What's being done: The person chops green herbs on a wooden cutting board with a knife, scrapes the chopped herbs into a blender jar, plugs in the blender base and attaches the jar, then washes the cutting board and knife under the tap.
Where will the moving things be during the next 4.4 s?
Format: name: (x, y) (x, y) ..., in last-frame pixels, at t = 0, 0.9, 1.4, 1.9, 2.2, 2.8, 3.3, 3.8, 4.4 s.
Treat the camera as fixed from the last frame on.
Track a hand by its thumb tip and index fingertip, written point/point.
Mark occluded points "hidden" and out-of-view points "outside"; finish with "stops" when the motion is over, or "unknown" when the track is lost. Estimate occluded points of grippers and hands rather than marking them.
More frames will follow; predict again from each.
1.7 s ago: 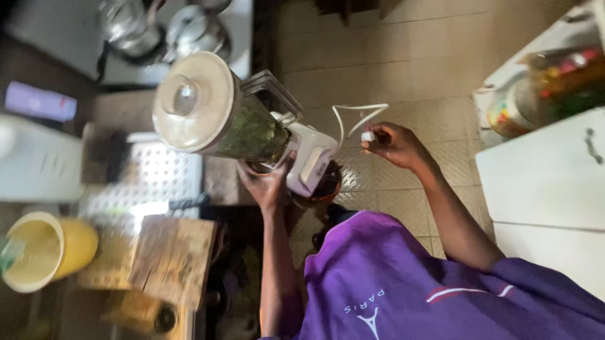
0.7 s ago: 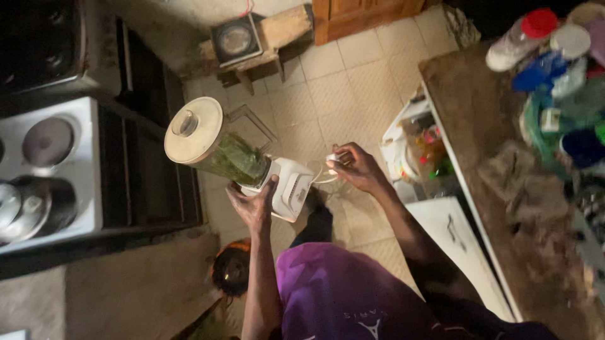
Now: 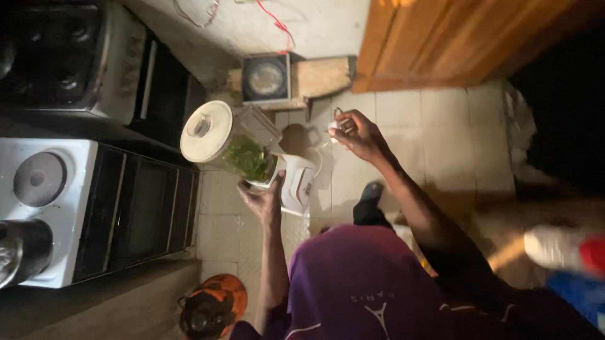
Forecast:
white blender with clear jar of herbs: (248, 156) (254, 139) (260, 116) (272, 82) (282, 83) (283, 104) (273, 126) (269, 128) (290, 107)
white power plug with cord: (335, 128) (329, 114) (331, 112) (330, 106) (333, 107) (325, 112) (319, 132) (308, 143) (301, 158)
left hand: (281, 175)/(253, 173) (283, 144)/(256, 147) (284, 122)/(258, 129) (291, 96)/(264, 93) (294, 99)/(269, 89) (301, 109)/(276, 116) (299, 132)/(273, 148) (293, 141)/(269, 142) (297, 123)/(283, 103)
right hand: (333, 132)/(338, 122) (327, 115)/(332, 108) (326, 116)/(330, 105) (328, 111)/(332, 101) (330, 111)/(335, 102) (322, 115)/(325, 106) (311, 134)/(307, 113) (303, 147)/(299, 131) (298, 158)/(300, 156)

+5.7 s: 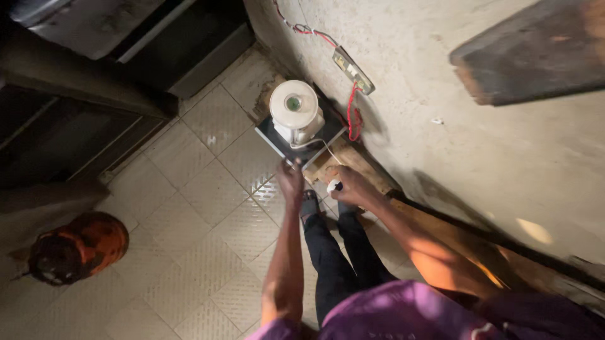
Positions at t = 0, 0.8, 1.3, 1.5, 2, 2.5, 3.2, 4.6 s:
white power plug with cord: (335, 187) (244, 254) (264, 245) (263, 239) (274, 137) (298, 80) (300, 75) (196, 75)
left hand: (299, 162)/(287, 157) (258, 247)/(241, 227) (288, 226)/(286, 202) (287, 219)/(294, 195) (286, 141)/(278, 121) (299, 86)/(292, 70) (296, 89)/(298, 70) (292, 108)/(280, 93)
right hand: (333, 192)/(331, 178) (262, 241)/(231, 201) (282, 230)/(249, 185) (287, 222)/(265, 173) (278, 196)/(290, 156) (298, 195)/(308, 161) (301, 192)/(310, 162) (286, 209)/(290, 180)

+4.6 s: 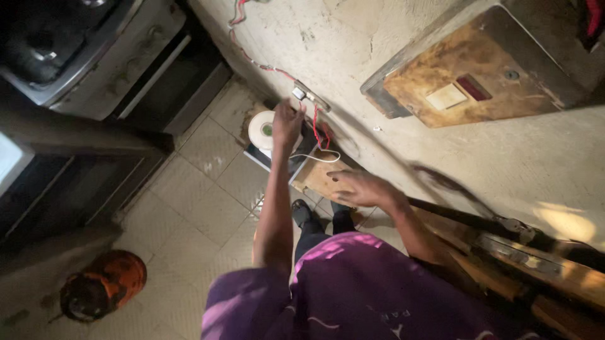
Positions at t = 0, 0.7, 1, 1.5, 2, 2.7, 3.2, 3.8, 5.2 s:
left hand: (304, 108)/(289, 100) (275, 208)/(252, 197) (266, 203)/(245, 195) (233, 148)/(208, 138) (235, 116)/(217, 110) (224, 108)/(208, 105) (225, 105)/(207, 102) (225, 107)/(208, 106) (246, 107)/(219, 98)
right hand: (331, 199)/(325, 173) (295, 201)/(287, 189) (286, 197)/(278, 192) (274, 174)/(270, 165) (274, 157)/(277, 157) (271, 150)/(270, 148) (269, 149)/(268, 143) (268, 151)/(269, 146) (305, 154)/(303, 145)

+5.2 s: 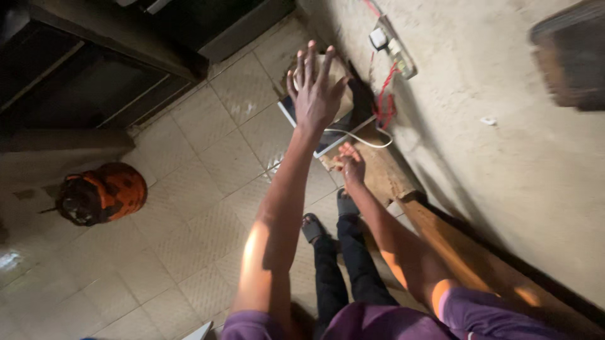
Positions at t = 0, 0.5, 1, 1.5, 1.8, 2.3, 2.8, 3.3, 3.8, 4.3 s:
left hand: (346, 80)/(329, 49) (290, 163)/(271, 150) (237, 213)/(237, 208) (209, 309)/(210, 304) (194, 329)/(198, 325) outside outside (130, 326)/(116, 339) (144, 309)/(111, 329) outside
right hand: (341, 154)/(345, 144) (322, 156)/(319, 150) (254, 194)/(254, 192) (215, 275)/(220, 272) (192, 308)/(201, 302) outside (138, 339)/(147, 333) (109, 336)/(116, 328) (122, 321)/(147, 309) outside

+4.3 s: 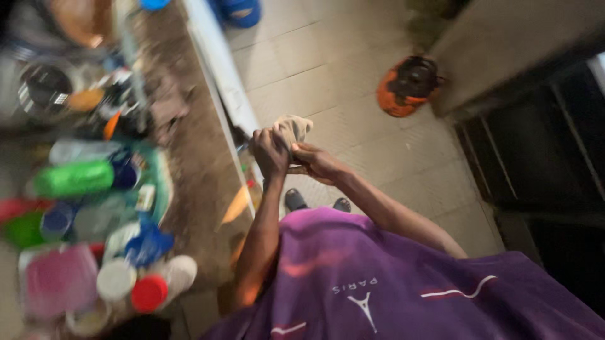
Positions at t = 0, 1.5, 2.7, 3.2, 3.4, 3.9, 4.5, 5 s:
left hand: (279, 130)/(275, 135) (404, 119)/(405, 117) outside outside outside outside outside outside
right hand: (293, 145)/(279, 145) (418, 122)/(415, 118) outside outside outside outside outside outside

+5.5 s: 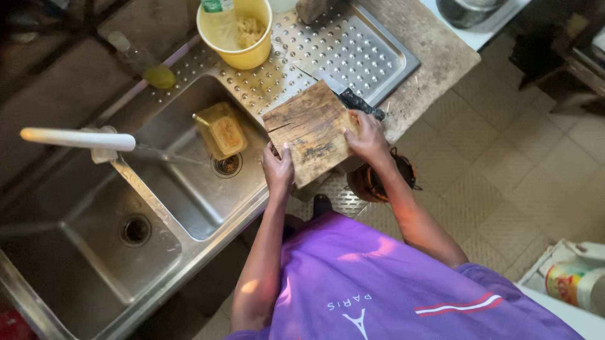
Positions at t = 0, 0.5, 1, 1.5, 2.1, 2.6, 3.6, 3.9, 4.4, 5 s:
wooden cutting board: (310, 132) (245, 147) (185, 163) (164, 161) (178, 164) (178, 160) (175, 148) (174, 148) (173, 152) (177, 164)
left hand: (285, 143)/(268, 141) (208, 175)/(210, 171) (154, 196)/(157, 193) (170, 174)/(163, 154) (176, 136)/(162, 129) (160, 129)/(153, 124) (171, 141)/(152, 132) (157, 149)/(138, 154) (133, 142)/(117, 144) (164, 128)/(148, 106)
right hand: (346, 129)/(353, 109) (280, 125)/(279, 117) (207, 158)/(205, 148) (179, 165)/(175, 135) (178, 168)/(168, 138) (183, 172)/(172, 141) (194, 152)/(183, 125) (195, 151)/(183, 122) (194, 146)/(186, 119) (190, 152)/(183, 127)

